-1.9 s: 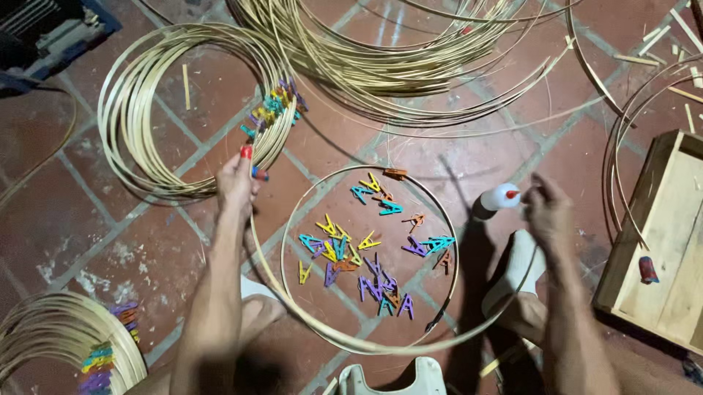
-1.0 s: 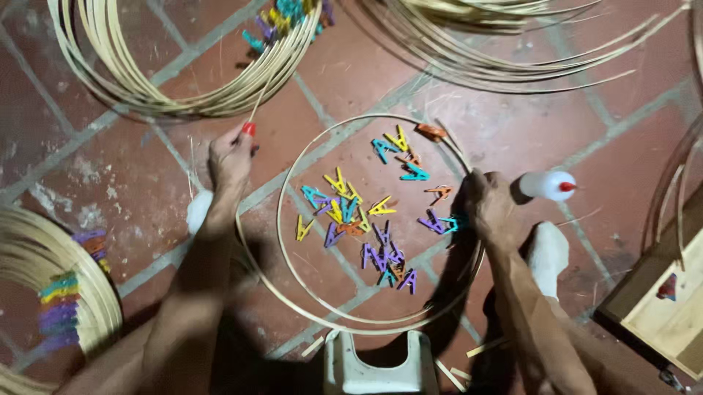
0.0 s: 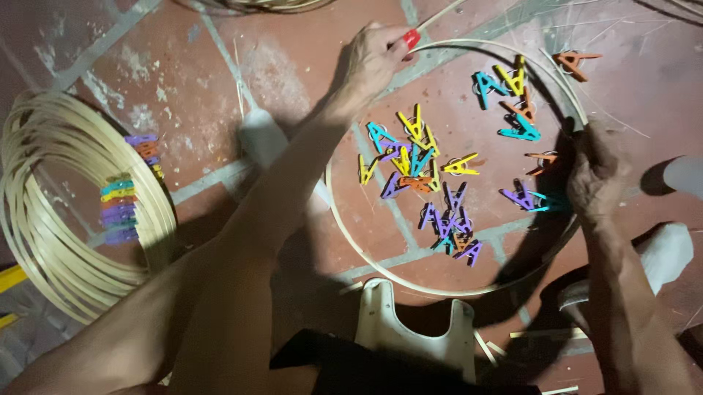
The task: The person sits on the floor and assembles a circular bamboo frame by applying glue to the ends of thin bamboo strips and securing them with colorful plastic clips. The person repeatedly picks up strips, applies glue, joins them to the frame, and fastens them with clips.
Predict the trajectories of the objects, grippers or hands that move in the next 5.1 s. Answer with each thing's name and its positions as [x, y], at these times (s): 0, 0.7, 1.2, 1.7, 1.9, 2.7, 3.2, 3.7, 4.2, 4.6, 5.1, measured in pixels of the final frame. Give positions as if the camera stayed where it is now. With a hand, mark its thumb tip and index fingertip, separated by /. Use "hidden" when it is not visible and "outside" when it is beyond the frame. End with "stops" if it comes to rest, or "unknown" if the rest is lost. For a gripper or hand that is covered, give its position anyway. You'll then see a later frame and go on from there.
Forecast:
white glue bottle with red cap: [687, 176] [687, 176] [687, 176] [687, 176] [687, 176] [687, 176] [687, 176] [687, 176] [687, 176] outside outside
round bamboo template hoop: [457, 168] [448, 197] [450, 207] [457, 209] [459, 211] [461, 182] stops
thin curved bamboo strip: [406, 284] [426, 299] [445, 304] [446, 305] [446, 307] outside outside hidden [379, 138] [305, 150] [248, 112]
left hand: [404, 36]/[410, 30] [493, 56]/[489, 73] [544, 99]/[525, 109] [544, 102]/[548, 102] [548, 104]/[553, 104] [514, 310]/[558, 303] outside outside [380, 386]/[392, 350] outside/[366, 357] outside/[368, 363]
right hand: [586, 148]/[587, 126] [592, 122]/[583, 119] [579, 125]/[568, 130] [576, 123]/[565, 128] [571, 126]/[561, 131] [597, 309]/[586, 315] outside outside [700, 187]/outside [694, 166]/outside outside

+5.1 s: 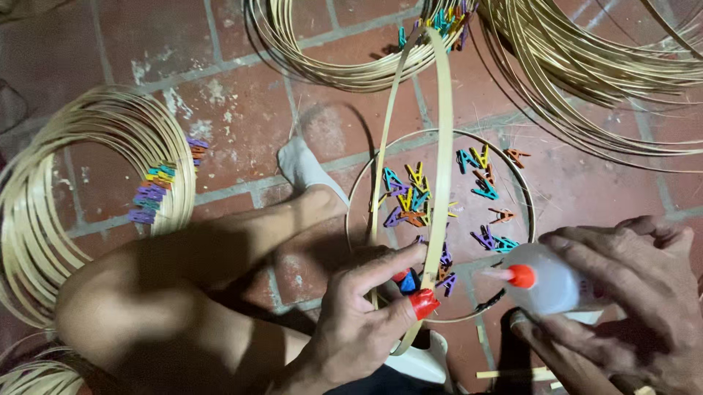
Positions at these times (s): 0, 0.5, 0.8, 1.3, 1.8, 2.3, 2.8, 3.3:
white glue bottle with red cap: [549, 280] [553, 294] [559, 304] [560, 304] [604, 221] [604, 250] stops
thin curved bamboo strip: [442, 66] [469, 71] [473, 78] [478, 73] [457, 67] [428, 55] [442, 70] [433, 72]
purple plastic clip: [483, 238] [483, 238] [483, 238] [483, 238] [483, 238] [483, 238] [481, 235] [457, 285]
left hand: [425, 300]/[425, 251] [441, 313]/[446, 262] [444, 315]/[452, 263] [440, 309]/[448, 261] [409, 278]/[409, 249] [394, 275]/[392, 250] [412, 297]/[409, 264] [422, 305]/[421, 274]
right hand: [529, 325]/[553, 250] [526, 329]/[544, 256] [532, 342]/[540, 262] [537, 343]/[534, 279] [581, 238]/[624, 214] [569, 263]/[574, 262] [504, 246]/[496, 224] [482, 295]/[480, 265]

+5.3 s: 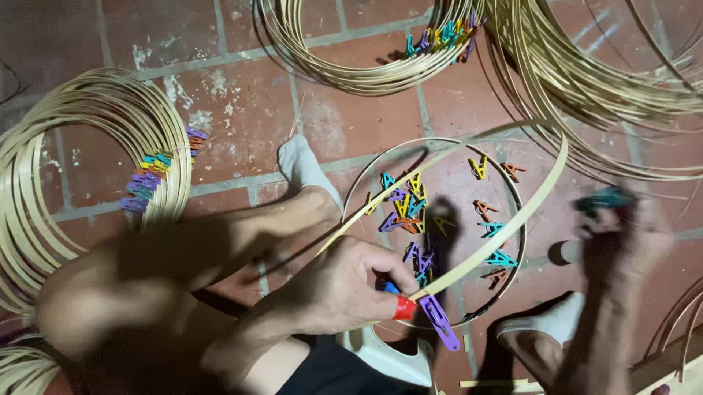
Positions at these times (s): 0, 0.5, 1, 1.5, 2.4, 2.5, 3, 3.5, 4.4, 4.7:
thin curved bamboo strip: [560, 134] [569, 164] [559, 144] outside outside outside hidden hidden hidden hidden
thin curved bamboo strip: hidden hidden hidden hidden [518, 120] [521, 126] [493, 214] [455, 280] [364, 264] [359, 272]
purple plastic clip: [439, 323] [444, 348] [426, 327] outside [444, 33] [444, 33] hidden hidden hidden hidden
teal plastic clip: [602, 201] [423, 314] [391, 272] outside [427, 39] [427, 39] hidden hidden hidden hidden
left hand: [412, 308]/[419, 297] [413, 330]/[400, 260] [395, 315]/[401, 296] [247, 1]/outside [409, 52]/[410, 46] [404, 47]/[404, 45] [456, 76]/[457, 89] [459, 100]/[459, 101] [352, 133]/[357, 119] [363, 138]/[364, 124]
right hand: [630, 203]/[620, 192] [410, 309]/[389, 272] [533, 230]/[534, 172] [595, 208]/[592, 203] [624, 185]/[615, 192] [629, 188]/[626, 199] outside outside [546, 249]/[548, 247] [556, 257]/[566, 246]

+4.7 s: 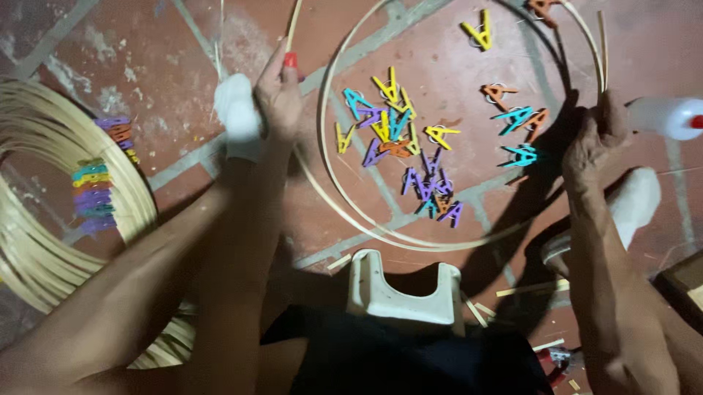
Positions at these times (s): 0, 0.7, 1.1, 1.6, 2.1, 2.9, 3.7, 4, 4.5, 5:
round bamboo template hoop: [445, 115] [447, 136] [431, 140] [407, 132] [447, 140] [447, 170] [448, 181] [451, 160] [453, 154] [453, 154]
thin curved bamboo strip: [351, 222] [357, 233] [350, 235] [335, 239] [353, 232] [450, 248] [468, 245] [440, 248] [453, 329] [245, 331]
left hand: [292, 63]/[284, 43] [276, 78]/[273, 62] [291, 80]/[291, 66] [255, 116]/[264, 108] [290, 95]/[303, 85] [480, 62]/[499, 58] [513, 100]/[537, 83] outside [482, 144]/[506, 115] outside
right hand: [592, 114]/[605, 94] [572, 118]/[574, 106] [551, 107]/[545, 99] [509, 40]/[500, 21] [608, 87]/[612, 58] [557, 125]/[553, 90] [534, 115]/[521, 118] [565, 60]/[553, 62] [591, 173]/[579, 172] [619, 375]/[608, 375]

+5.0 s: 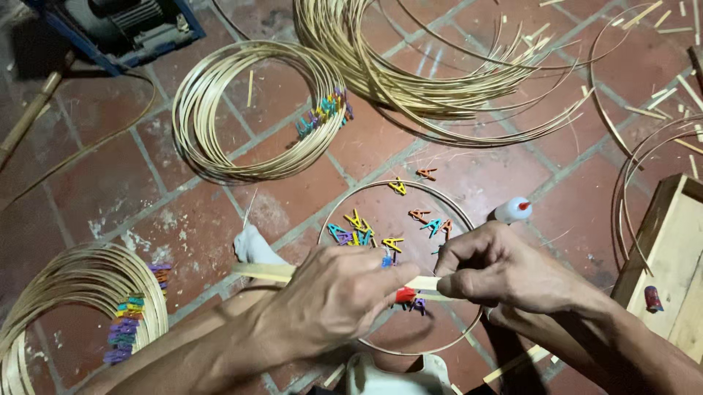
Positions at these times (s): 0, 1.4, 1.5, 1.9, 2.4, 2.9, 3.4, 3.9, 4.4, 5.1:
white glue bottle with red cap: [513, 211] [500, 214] [493, 203] [438, 237] [412, 247] [399, 247] [484, 193] [515, 210] stops
thin curved bamboo strip: [264, 272] [170, 70] [188, 92] [174, 145] [186, 157] [172, 155] [236, 124] [307, 130] [186, 143] [204, 155]
purple plastic clip: [418, 306] [418, 306] [418, 306] [418, 306] [418, 306] [418, 306] [418, 306] [418, 306] [420, 279] [360, 301]
left hand: [395, 292]/[414, 269] [344, 283]/[335, 264] [348, 297]/[338, 282] [344, 296]/[334, 271] [346, 301]/[337, 266] [339, 297]/[333, 264] [326, 291]/[317, 268] [336, 304]/[325, 288] [340, 307]/[338, 277] [342, 319]/[344, 290]
right hand: [445, 286]/[449, 297] [485, 217]/[503, 210] [479, 211]/[498, 201] [441, 265]/[423, 218] [427, 275]/[386, 219] [405, 280]/[372, 227] [479, 204]/[495, 188] [462, 269]/[477, 265] [427, 288]/[423, 277] [389, 307]/[368, 292]

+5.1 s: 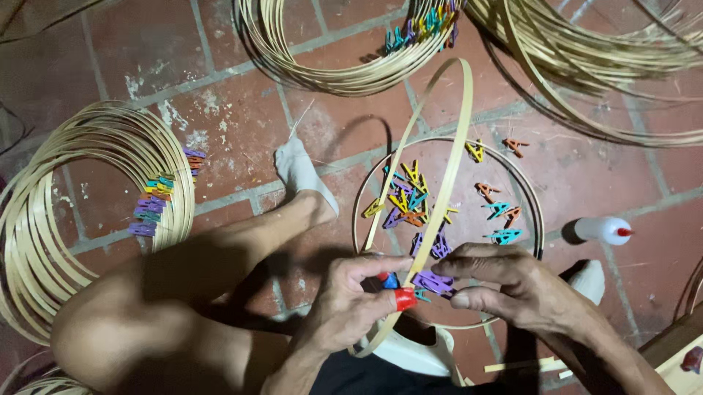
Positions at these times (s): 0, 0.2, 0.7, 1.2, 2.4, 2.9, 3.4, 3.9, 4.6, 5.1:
round bamboo template hoop: [448, 233] [448, 233] [448, 233] [448, 233] [454, 215] [471, 200] [482, 181] [509, 167] stops
thin curved bamboo strip: [465, 68] [522, 46] [542, 89] [537, 141] outside outside outside hidden hidden hidden
thin curved bamboo strip: hidden hidden hidden hidden hidden hidden [538, 74] [520, 68] [536, 251] [392, 245]
purple plastic clip: [433, 283] [431, 271] [447, 303] [458, 323] hidden hidden hidden hidden hidden hidden
orange plastic clip: [423, 298] [423, 298] [419, 287] [415, 274] [368, 28] [395, 27] [395, 27] hidden hidden hidden
yellow plastic clip: [372, 208] [372, 208] [372, 208] [372, 208] [372, 208] [372, 208] [383, 100] [476, 199] stops
left hand: [407, 295]/[415, 262] [397, 285]/[395, 253] [410, 303]/[409, 293] [429, 314]/[427, 303] [350, 37]/[354, 33] [329, 55]/[321, 58] [368, 119]/[369, 102] [417, 250]/[439, 232] [413, 64]/[421, 69] [344, 112]/[348, 103]
right hand: [464, 302]/[441, 273] [475, 221]/[471, 220] [523, 230]/[526, 210] [443, 267]/[393, 244] [540, 230]/[545, 235] [558, 204]/[559, 207] [568, 193]/[567, 193] [629, 130]/[615, 151] outside [664, 218]/[687, 191]

